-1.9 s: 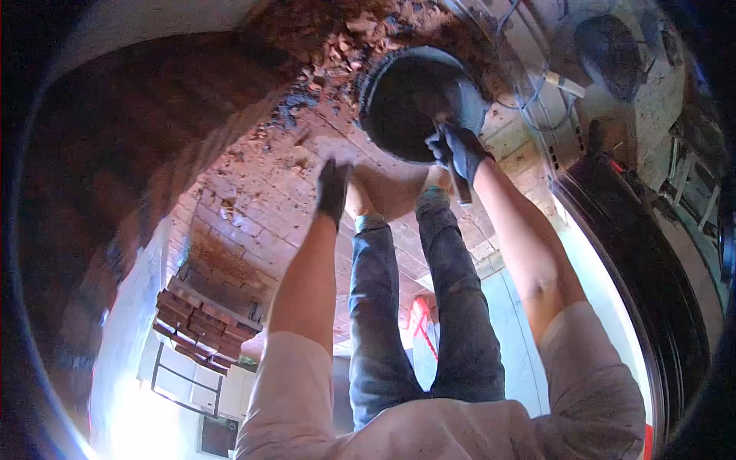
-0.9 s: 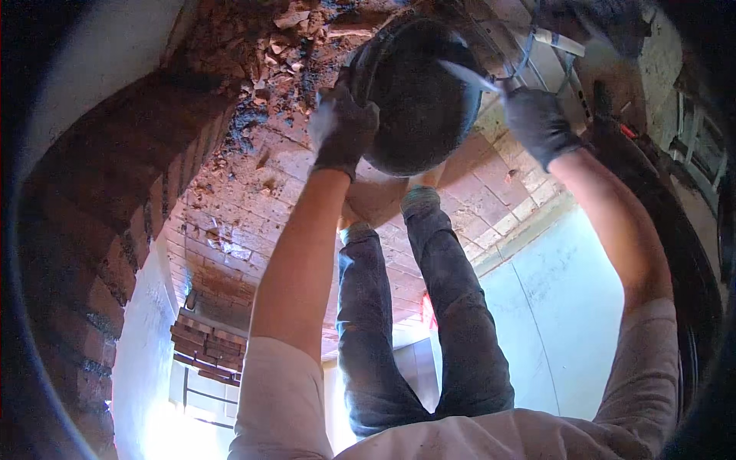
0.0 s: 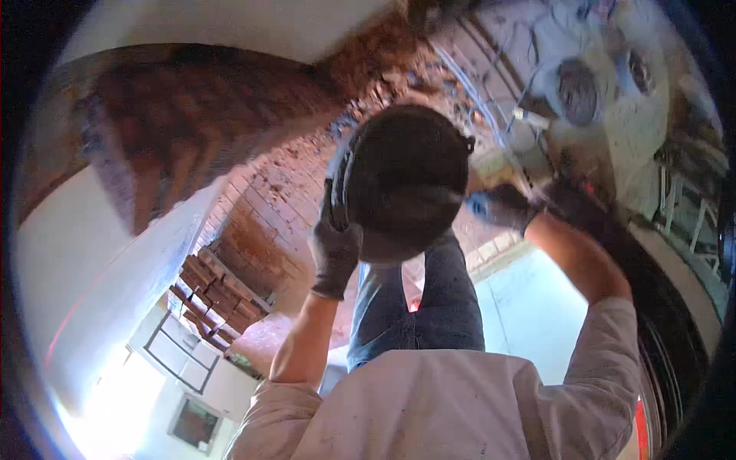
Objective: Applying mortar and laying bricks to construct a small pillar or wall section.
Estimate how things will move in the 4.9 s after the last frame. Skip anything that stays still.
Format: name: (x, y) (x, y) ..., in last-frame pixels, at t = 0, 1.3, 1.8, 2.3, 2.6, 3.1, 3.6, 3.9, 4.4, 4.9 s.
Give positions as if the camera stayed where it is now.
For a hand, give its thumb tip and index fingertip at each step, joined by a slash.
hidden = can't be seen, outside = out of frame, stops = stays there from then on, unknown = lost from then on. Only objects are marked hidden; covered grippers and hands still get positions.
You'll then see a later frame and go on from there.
black mortar bucket: (400, 182) (278, 291) (274, 304) (300, 340) (316, 311) (281, 304) (262, 308) (257, 307) (273, 309) (283, 311)
steel brick trowel: (439, 195) (89, 175) (337, 242) (410, 249) (367, 304) (240, 288) (107, 182) (76, 156) (81, 105) (51, 159)
left hand: (352, 226)/(333, 183) (284, 322)/(263, 298) (265, 317)/(232, 290) (277, 336)/(230, 308) (291, 332)/(253, 302) (290, 334)/(265, 308) (275, 335)/(256, 317) (274, 337)/(257, 325) (298, 342)/(286, 333) (301, 340)/(292, 332)
right hand: (472, 205)/(480, 206) (169, 255)/(142, 207) (409, 262)/(405, 245) (468, 258)/(476, 239) (415, 318)/(433, 306) (311, 333)/(333, 328) (159, 233)/(142, 198) (101, 156)/(86, 137) unknown

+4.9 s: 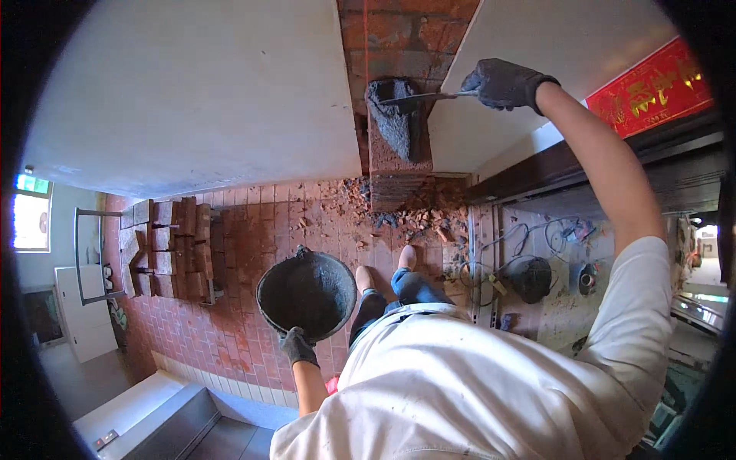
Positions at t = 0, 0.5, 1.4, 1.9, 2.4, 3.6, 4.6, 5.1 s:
black mortar bucket: (306, 297) (295, 296) (300, 298) (314, 276) (326, 275) (342, 263) (343, 252) (320, 270)
steel brick trowel: (431, 97) (425, 114) (443, 88) (438, 134) (448, 125) (390, 258) (386, 265) (420, 126)
left hand: (299, 328)/(288, 319) (290, 329)/(276, 316) (291, 330)/(277, 320) (294, 308)/(283, 291) (305, 307)/(295, 287) (315, 292)/(305, 269) (313, 285)/(302, 258) (298, 302)/(287, 280)
right hand: (486, 94)/(472, 95) (483, 110)/(470, 104) (494, 84)/(485, 80) (501, 132)/(494, 129) (505, 119)/(489, 111) (433, 268)/(431, 262) (423, 292)/(421, 297) (428, 182)/(427, 156)

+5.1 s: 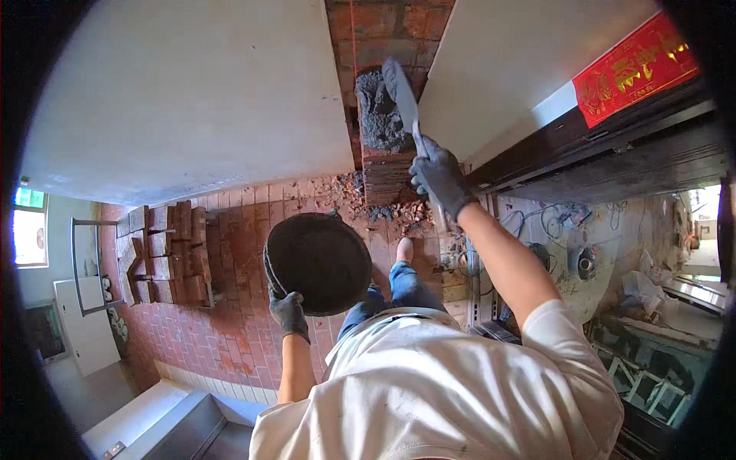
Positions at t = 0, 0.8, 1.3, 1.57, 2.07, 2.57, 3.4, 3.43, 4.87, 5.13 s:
black mortar bucket: (317, 263) (303, 288) (308, 277) (309, 278) (308, 283) (310, 279) (315, 279) (316, 280) (371, 265) (390, 264)
steel brick trowel: (408, 112) (424, 124) (451, 136) (446, 179) (394, 185) (447, 185) (428, 145) (426, 135) (455, 334) (434, 381)
left hand: (297, 297)/(285, 276) (293, 323)/(277, 305) (294, 311)/(279, 293) (294, 313)/(280, 295) (288, 321)/(276, 305) (293, 314)/(280, 301) (300, 316)/(286, 301) (300, 315)/(285, 299) (344, 281)/(338, 270) (367, 268)/(365, 260)
right hand: (420, 165)/(417, 140) (494, 128)/(473, 115) (512, 150)/(507, 142) (482, 214)/(482, 215) (419, 210)/(428, 218) (459, 216)/(454, 232) (458, 175)/(461, 176) (461, 168)/(463, 168) (455, 360)/(452, 365) (432, 398)/(429, 402)

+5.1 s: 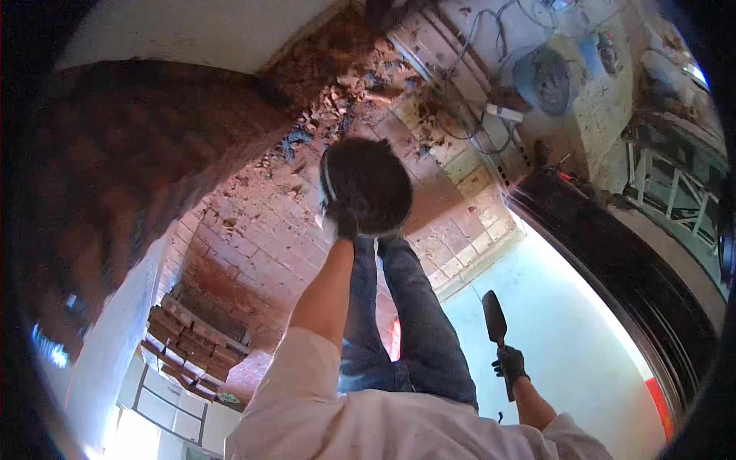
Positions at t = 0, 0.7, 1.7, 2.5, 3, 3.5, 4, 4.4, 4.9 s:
black mortar bucket: (366, 186) (387, 153) stops
steel brick trowel: (496, 323) (474, 244) (264, 291) (200, 267) (177, 275) (207, 284) (303, 358) (394, 373) (475, 370)
wide red brick: (172, 369) (172, 369) (172, 369) (174, 371) (166, 359) (157, 383) (169, 410) (224, 418) (296, 405)
left hand: (343, 206)/(336, 198) (308, 287)/(306, 282) (287, 374)/(292, 373) (168, 357)/(182, 372) (168, 347)/(173, 360) (163, 387)/(159, 373) (173, 410)/(164, 394) (233, 413)/(219, 414) (296, 409)/(276, 397)
right hand: (499, 351)/(497, 354) (483, 292)/(485, 277) (298, 318)/(300, 326) (208, 292)/(208, 289) (184, 296)/(185, 297) (228, 310)/(228, 311) (327, 389)/(335, 388) (399, 396)/(402, 393) (463, 393)/(457, 389)

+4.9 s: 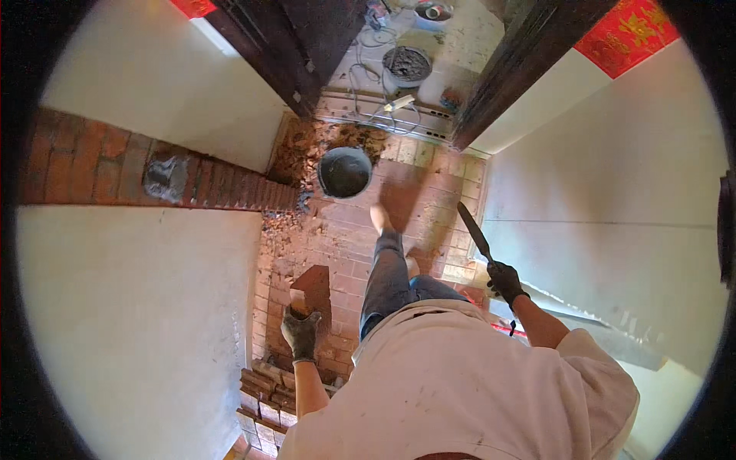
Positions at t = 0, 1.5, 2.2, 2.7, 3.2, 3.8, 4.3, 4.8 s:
steel brick trowel: (477, 237) (414, 90) (424, 71) (366, 42) (315, 46) (308, 65) (290, 145) (259, 154)
wide red brick: (311, 298) (367, 127) (347, 109) (317, 65) (290, 85) (293, 124) (268, 165) (235, 188)
left hand: (318, 315)/(300, 307) (364, 132)/(354, 129) (349, 118)/(336, 115) (307, 83)/(297, 77) (283, 109)/(266, 104) (302, 140)/(276, 142) (276, 169)/(261, 183) (248, 192)/(234, 203)
right hand: (491, 267)/(489, 272) (418, 100)/(418, 104) (430, 86)/(428, 90) (408, 47)/(396, 48) (354, 20)/(339, 18) (350, 28)/(324, 35) (339, 162)/(335, 156) (309, 160)/(287, 143)

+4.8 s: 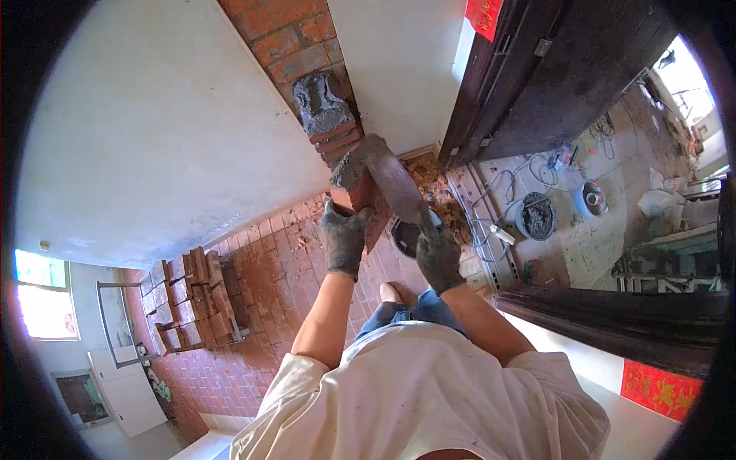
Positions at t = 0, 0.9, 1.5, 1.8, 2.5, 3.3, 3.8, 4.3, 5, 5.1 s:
steel brick trowel: (400, 192) (441, 169) (421, 116) (393, 92) (365, 87) (368, 91) (484, 133) (375, 205) (370, 207) (376, 197)
wide red brick: (361, 195) (367, 184) (353, 126) (328, 104) (319, 106) (325, 103) (325, 103) (324, 110) stops
left hand: (366, 211)/(347, 200) (368, 213)/(343, 182) (335, 121)/(328, 107) (305, 91)/(310, 88) (300, 95)/(307, 100) (313, 83)/(293, 72) (287, 91)/(289, 79) (341, 105)/(354, 85) stops
right hand: (421, 238)/(424, 212) (484, 193)/(472, 172) (412, 152)/(400, 162) (375, 117)/(369, 132) (353, 110)/(349, 130) (360, 114)/(358, 121) (457, 134)/(453, 126) (376, 173)/(381, 157) (365, 164)/(372, 160) (366, 157)/(374, 153)

